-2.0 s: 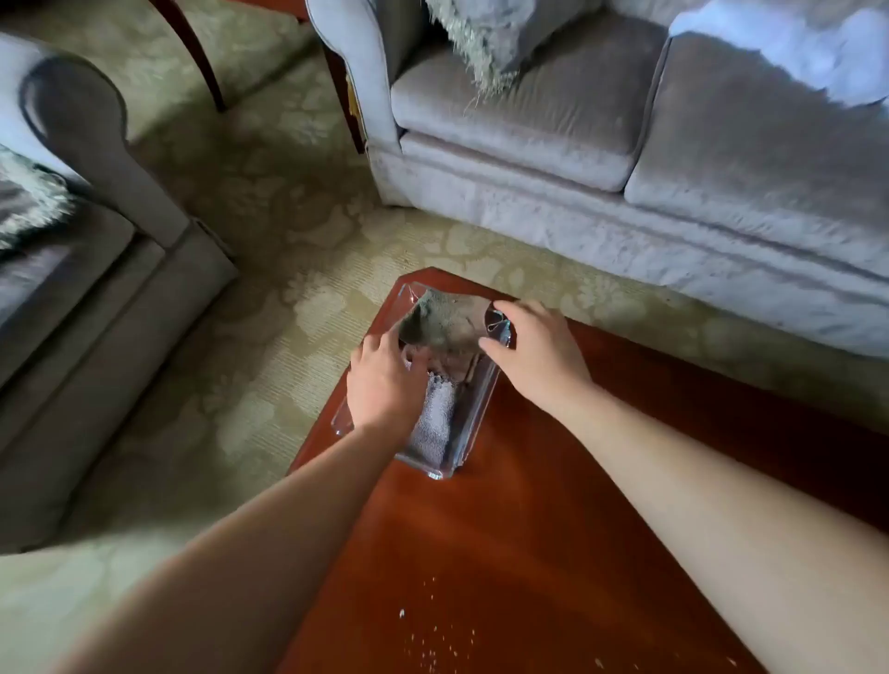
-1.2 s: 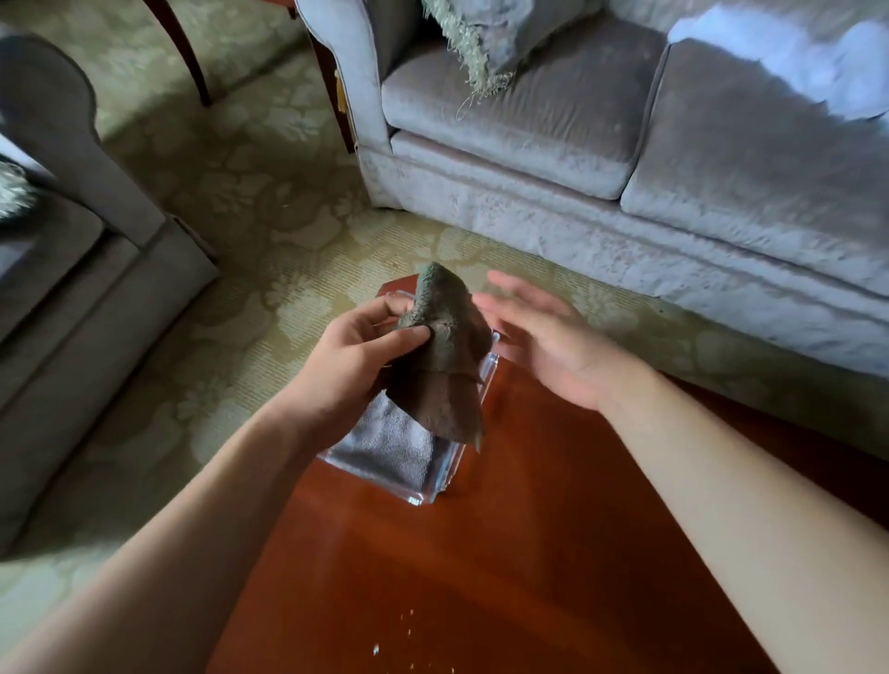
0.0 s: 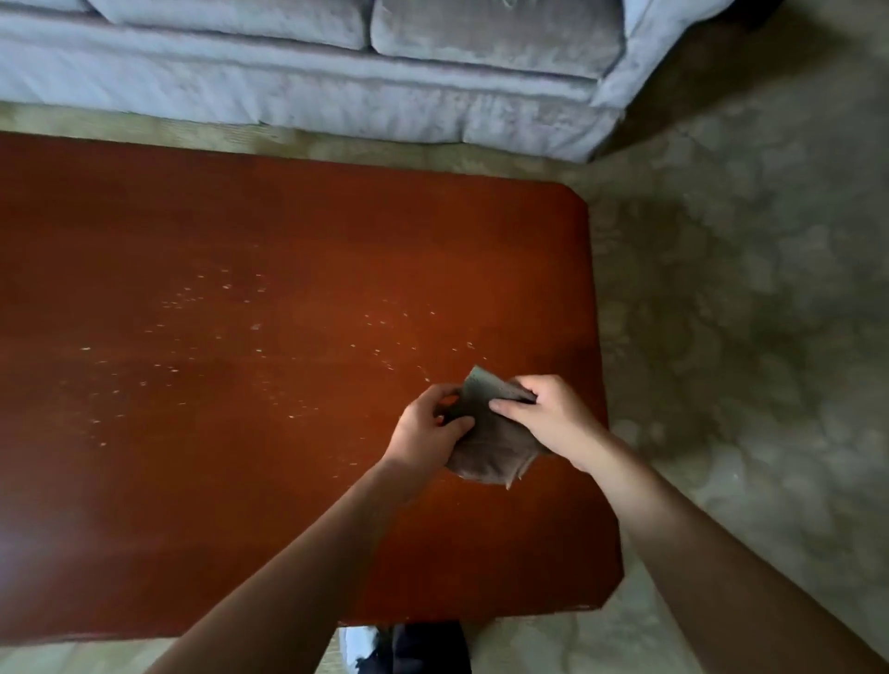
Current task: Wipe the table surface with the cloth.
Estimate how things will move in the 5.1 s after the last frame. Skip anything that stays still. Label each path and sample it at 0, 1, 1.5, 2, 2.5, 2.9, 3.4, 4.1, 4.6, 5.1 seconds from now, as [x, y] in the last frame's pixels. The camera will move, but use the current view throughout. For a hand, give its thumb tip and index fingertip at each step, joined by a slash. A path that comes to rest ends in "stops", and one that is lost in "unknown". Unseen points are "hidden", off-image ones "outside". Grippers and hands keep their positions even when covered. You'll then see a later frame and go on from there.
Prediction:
gray-green cleaning cloth: [492, 431] [548, 201] [546, 231] [547, 524] [520, 478] [491, 583] [446, 579] [449, 457] [460, 450] [485, 264]
left hand: [466, 418]/[465, 388] [503, 296]/[467, 284] [494, 299]/[466, 287] [411, 546]/[367, 575] [385, 590]/[345, 636] [374, 596]/[332, 627] [309, 628]/[327, 608] [332, 551]/[296, 602] [370, 526]/[330, 561] [454, 440]/[414, 437]
right hand: [489, 402]/[491, 405] [549, 219]/[550, 185] [550, 259]/[533, 216] [572, 549]/[520, 519] [531, 520]/[500, 467] [519, 619]/[473, 599] [470, 620]/[423, 596] [471, 479]/[427, 459] [474, 473]/[428, 453] [486, 284]/[464, 251]

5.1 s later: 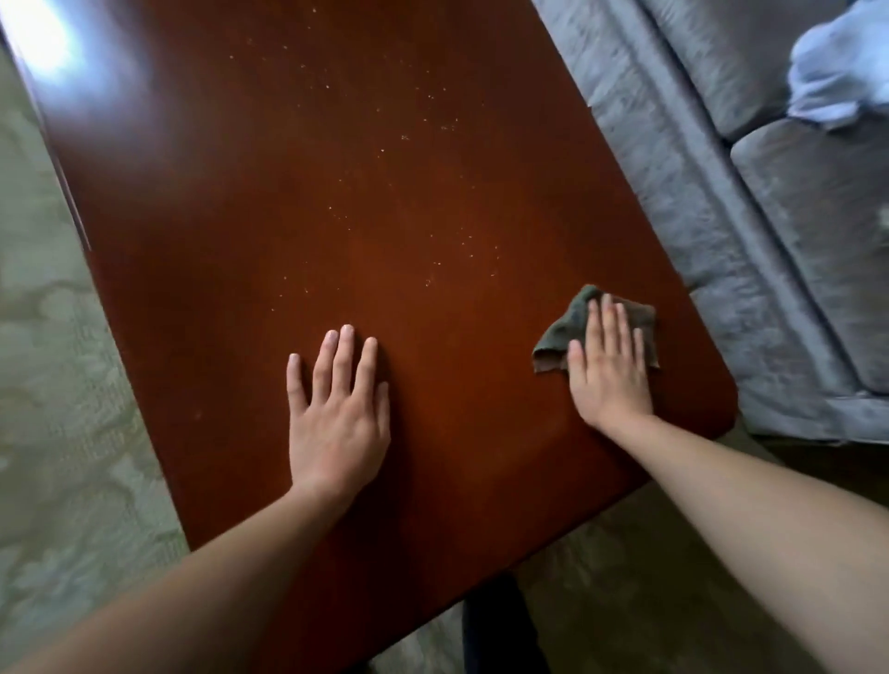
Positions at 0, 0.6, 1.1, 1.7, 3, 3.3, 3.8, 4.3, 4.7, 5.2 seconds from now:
gray-green cleaning cloth: [597, 333] [645, 307] [643, 282] [632, 230] [408, 282] [362, 293] [344, 303] [248, 453] [194, 416] [140, 314]
left hand: [383, 385]/[366, 341] [497, 318]/[483, 290] [531, 306]/[509, 280] [529, 306]/[507, 281] [256, 357]/[197, 339] [148, 380]/[121, 396] [108, 396]/[156, 387] [77, 467]/[174, 432] [52, 467]/[166, 432] [92, 450]/[178, 418]
right hand: [575, 344]/[597, 305] [635, 322]/[642, 285] [637, 291]/[657, 263] [633, 237]/[651, 207] [377, 302]/[374, 252] [331, 319]/[327, 262] [313, 323]/[328, 267] [233, 500]/[211, 434] [178, 467]/[157, 399] [128, 367]/[112, 294]

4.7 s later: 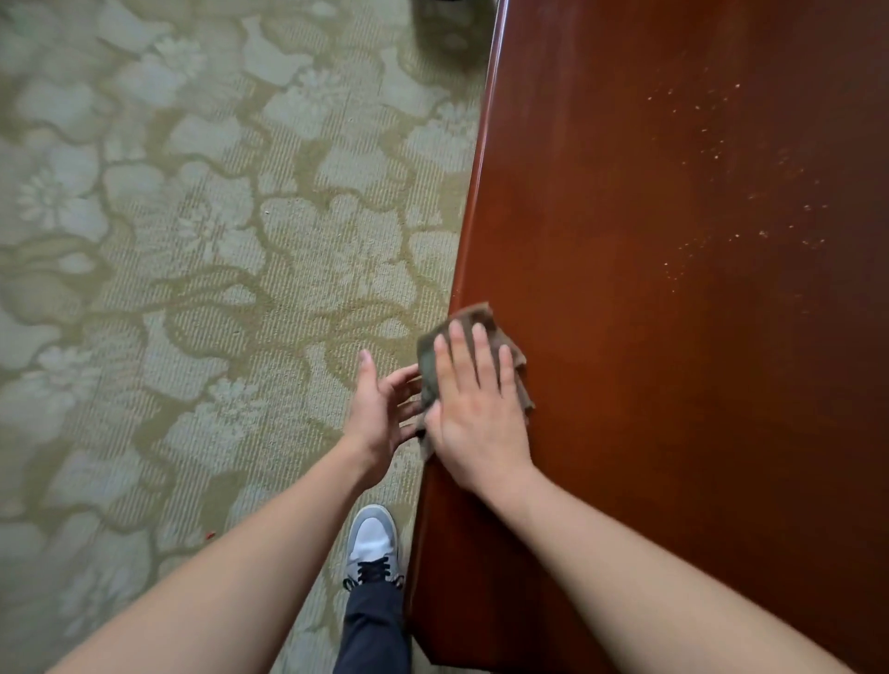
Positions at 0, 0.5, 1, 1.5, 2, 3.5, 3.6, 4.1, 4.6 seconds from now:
gray-green cleaning cloth: [469, 372] [481, 272] [489, 245] [485, 226] [480, 255] [486, 198] [471, 240] [543, 288] [806, 288]
left hand: [362, 350]/[427, 367] [406, 358]/[452, 365] [433, 351]/[428, 345] [450, 337]/[440, 337] [455, 341]/[442, 348] [459, 341]/[447, 353] [459, 341]/[447, 354] [473, 355]/[444, 320] [630, 276]/[594, 237]
right hand: [438, 405]/[449, 342] [452, 307]/[467, 245] [457, 273]/[461, 234] [459, 242]/[463, 229] [445, 286]/[438, 259] [450, 221]/[449, 177] [444, 266]/[431, 229] [525, 312]/[526, 259] [784, 287]/[838, 267]

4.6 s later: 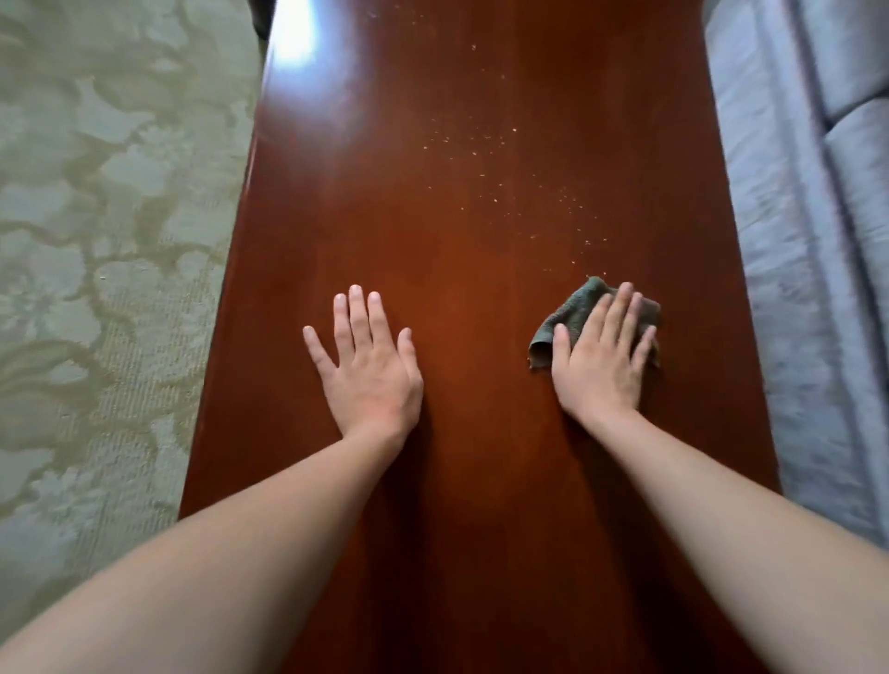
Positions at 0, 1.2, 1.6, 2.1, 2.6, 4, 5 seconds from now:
gray-green cleaning cloth: [592, 322] [615, 402] [742, 433] [738, 333] [662, 274] [631, 275] [449, 244]
left hand: [403, 331]/[369, 292] [535, 316]/[512, 282] [534, 315]/[509, 281] [537, 309]/[515, 274] [532, 318]/[510, 282] [317, 232]/[273, 200] [214, 265]/[247, 290]
right hand: [568, 325]/[620, 299] [587, 418]/[599, 367] [764, 426]/[778, 428] [739, 329]/[770, 320] [632, 267]/[659, 235] [605, 268]/[643, 257] [415, 237]/[467, 224]

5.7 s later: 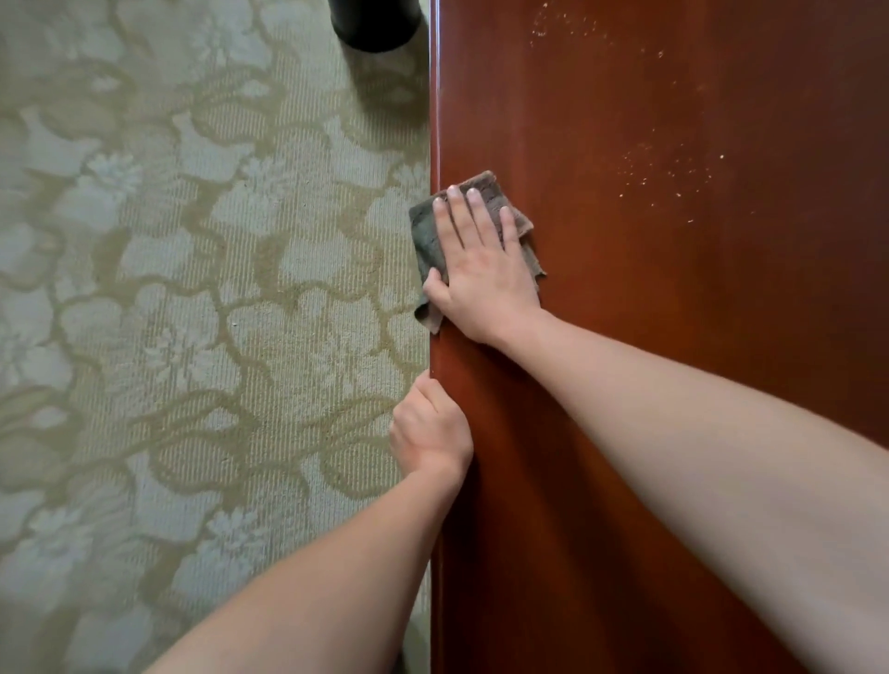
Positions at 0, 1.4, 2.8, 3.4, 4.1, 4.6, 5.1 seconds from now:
gray-green cleaning cloth: [469, 245] [731, 231] [800, 230] [888, 218] [887, 215] [565, 143] [630, 175]
left hand: [416, 376]/[433, 380] [596, 284]/[564, 233] [677, 248]/[640, 202] [675, 250]/[641, 203] [684, 245]/[643, 199] [477, 254]/[490, 214] [485, 228]/[443, 183]
right hand: [434, 272]/[445, 202] [693, 226]/[727, 183] [772, 231]/[784, 184] [866, 209]/outside [874, 194]/outside [531, 142]/[549, 94] [599, 160]/[644, 140]

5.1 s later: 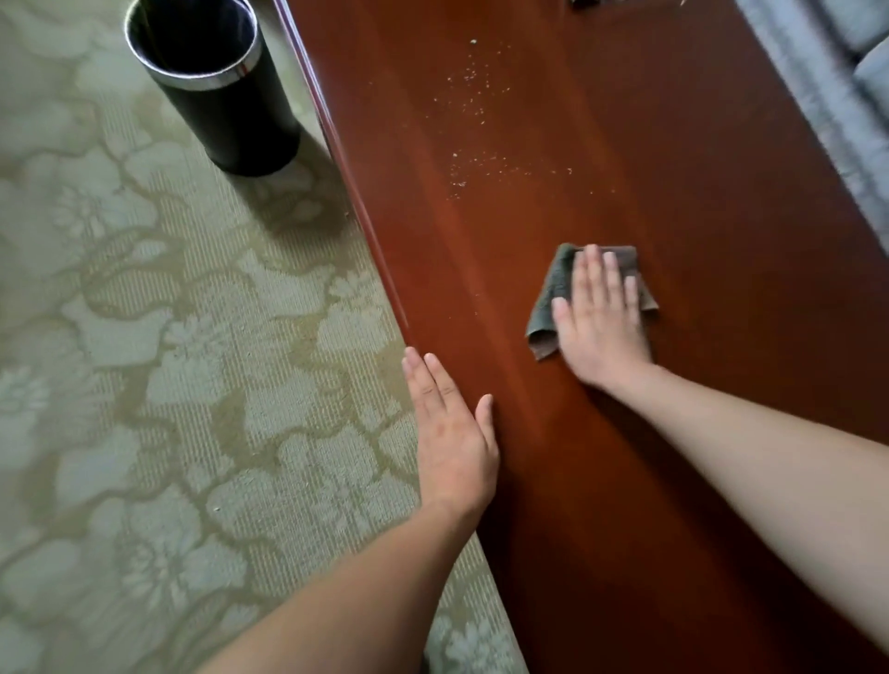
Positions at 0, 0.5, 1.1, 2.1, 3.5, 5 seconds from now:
gray-green cleaning cloth: [589, 295] [454, 283] [600, 428] [434, 285] [509, 214] [718, 143]
left hand: [482, 392]/[424, 357] [479, 394]/[406, 381] [443, 397]/[414, 381] [333, 185]/[399, 226] [424, 177]/[380, 141] [647, 173]/[627, 137]
right hand: [560, 294]/[586, 255] [425, 300]/[434, 244] [570, 444]/[589, 388] [396, 316]/[413, 253] [481, 233]/[480, 182] [691, 139]/[705, 107]

